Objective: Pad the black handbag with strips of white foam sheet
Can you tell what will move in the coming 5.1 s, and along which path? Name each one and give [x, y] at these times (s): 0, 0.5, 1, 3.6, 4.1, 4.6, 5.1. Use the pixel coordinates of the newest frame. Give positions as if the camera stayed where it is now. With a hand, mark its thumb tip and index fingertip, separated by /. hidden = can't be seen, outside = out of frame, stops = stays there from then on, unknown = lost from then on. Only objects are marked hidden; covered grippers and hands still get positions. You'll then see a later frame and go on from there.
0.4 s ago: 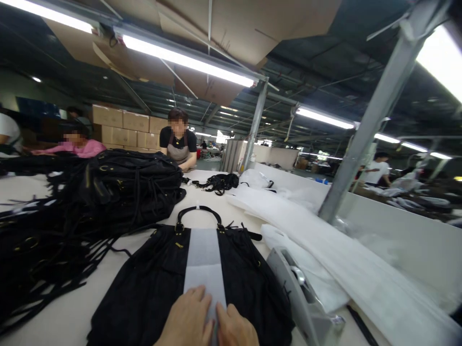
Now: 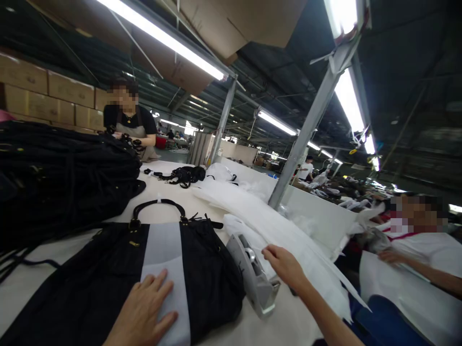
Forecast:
piece of clear tape: hidden [264, 269] [248, 303] [175, 269] stops
piece of clear tape: hidden hidden hidden hidden [256, 266] [276, 301] [200, 279]
left hand: [168, 315]/[173, 289] [168, 314]/[173, 290] [173, 315]/[176, 287] [158, 303]/[163, 287] [159, 301]/[166, 285] [161, 304]/[168, 287] [170, 321]/[173, 291]
right hand: [261, 253]/[259, 261] [271, 268]/[274, 273] [244, 308]/[246, 320] [247, 239]/[251, 247] [254, 263]/[263, 274] [283, 301]/[286, 313] [190, 291]/[194, 301]

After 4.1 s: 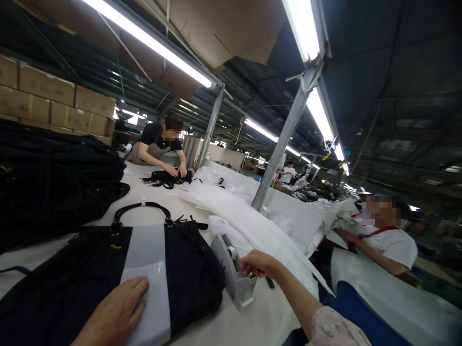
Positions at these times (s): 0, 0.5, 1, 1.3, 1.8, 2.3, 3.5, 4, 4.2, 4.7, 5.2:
black handbag: [130, 277] [130, 277] [130, 277] [130, 277] [130, 277] [130, 277] [118, 284] [141, 277] [141, 277] [141, 277] [140, 292]
piece of clear tape: [238, 262] [255, 293] [183, 276] [131, 267] [132, 275] [135, 273] [140, 273] [133, 274] [129, 267] [128, 273] [128, 273]
left hand: [140, 300]/[149, 284] [143, 302]/[151, 286] [152, 319]/[156, 290] [157, 303]/[156, 296] [156, 314]/[156, 294] [160, 307]/[156, 296] [156, 304]/[160, 297] unknown
right hand: [235, 259]/[242, 268] [258, 291]/[261, 302] [171, 284]/[175, 295] [116, 267]/[123, 270] [121, 266]/[126, 275] [130, 263]/[133, 266] [99, 217]/[86, 218] [129, 278]/[133, 266] [131, 259]/[131, 259] [144, 279]/[145, 259] outside

